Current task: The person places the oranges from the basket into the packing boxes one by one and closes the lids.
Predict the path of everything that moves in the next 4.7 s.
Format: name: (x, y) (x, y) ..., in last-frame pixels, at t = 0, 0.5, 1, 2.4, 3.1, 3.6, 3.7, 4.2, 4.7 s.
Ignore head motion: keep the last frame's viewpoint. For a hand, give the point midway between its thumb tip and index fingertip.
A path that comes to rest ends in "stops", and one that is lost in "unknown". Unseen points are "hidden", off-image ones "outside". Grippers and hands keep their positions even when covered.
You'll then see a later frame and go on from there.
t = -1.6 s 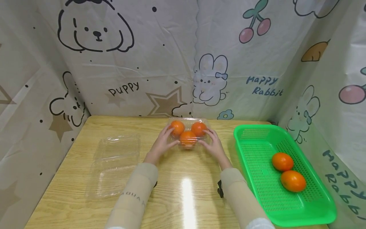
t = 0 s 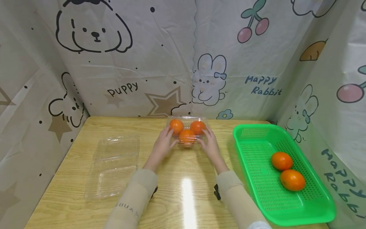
open clear plastic clamshell box: (114, 167) (114, 167) (114, 167) (114, 167) (117, 165) (117, 166) (118, 166) (120, 167) (122, 166)
left hand: (173, 134) (161, 133) (141, 134) (91, 165) (91, 173) (93, 175) (93, 176) (95, 177) (98, 178)
right hand: (195, 133) (194, 138) (182, 143) (149, 151) (141, 150) (139, 149) stops

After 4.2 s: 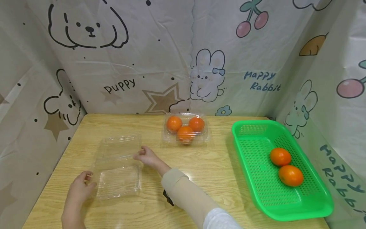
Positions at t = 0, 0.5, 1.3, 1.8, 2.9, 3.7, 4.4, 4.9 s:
open clear plastic clamshell box: (118, 165) (120, 164) (125, 161) (132, 160) (152, 156) (164, 154) (173, 152) (180, 152)
left hand: (93, 176) (96, 176) (102, 175) (110, 173) (131, 169) (142, 165) (151, 163) (156, 162)
right hand: (136, 150) (137, 149) (142, 148) (149, 147) (167, 145) (178, 144) (186, 142) (191, 143)

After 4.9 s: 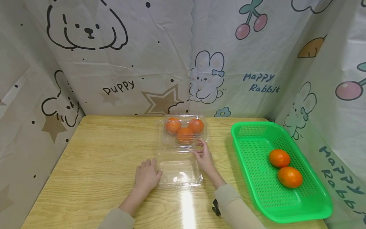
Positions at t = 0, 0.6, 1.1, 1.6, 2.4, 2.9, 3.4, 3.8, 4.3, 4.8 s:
left hand: (156, 164) (160, 163) (164, 163) stops
right hand: (191, 144) (196, 144) (199, 144) (199, 144) (206, 142) (222, 145) (241, 150) (254, 152) (266, 159) (275, 164)

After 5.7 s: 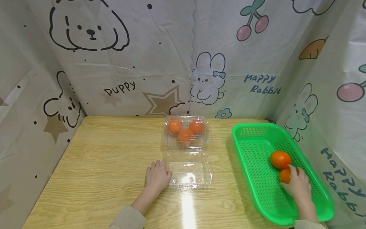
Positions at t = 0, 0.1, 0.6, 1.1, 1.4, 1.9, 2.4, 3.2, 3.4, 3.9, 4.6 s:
orange: (291, 177) (291, 177) (292, 178) (291, 179) (290, 179) (285, 172) (276, 163) (252, 157) (245, 157) (227, 156) (212, 154)
right hand: (278, 171) (278, 172) (280, 175) (280, 175) (279, 176) (277, 169) (269, 161) (245, 155) (238, 155) (221, 154) (207, 152)

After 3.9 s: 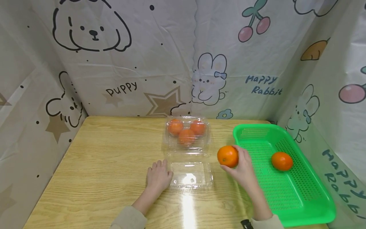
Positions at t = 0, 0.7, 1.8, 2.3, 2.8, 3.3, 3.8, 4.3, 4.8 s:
orange: (228, 156) (213, 154) (189, 160) (184, 163) (181, 165) stops
right hand: (222, 155) (208, 152) (185, 157) (179, 160) stops

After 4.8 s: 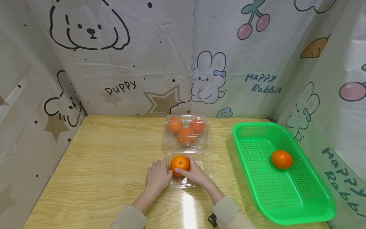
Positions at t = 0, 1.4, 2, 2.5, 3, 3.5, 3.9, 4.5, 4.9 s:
right hand: (177, 160) (196, 154) (219, 153) (236, 153) (247, 149) (258, 144) (262, 144) (268, 147) (269, 149)

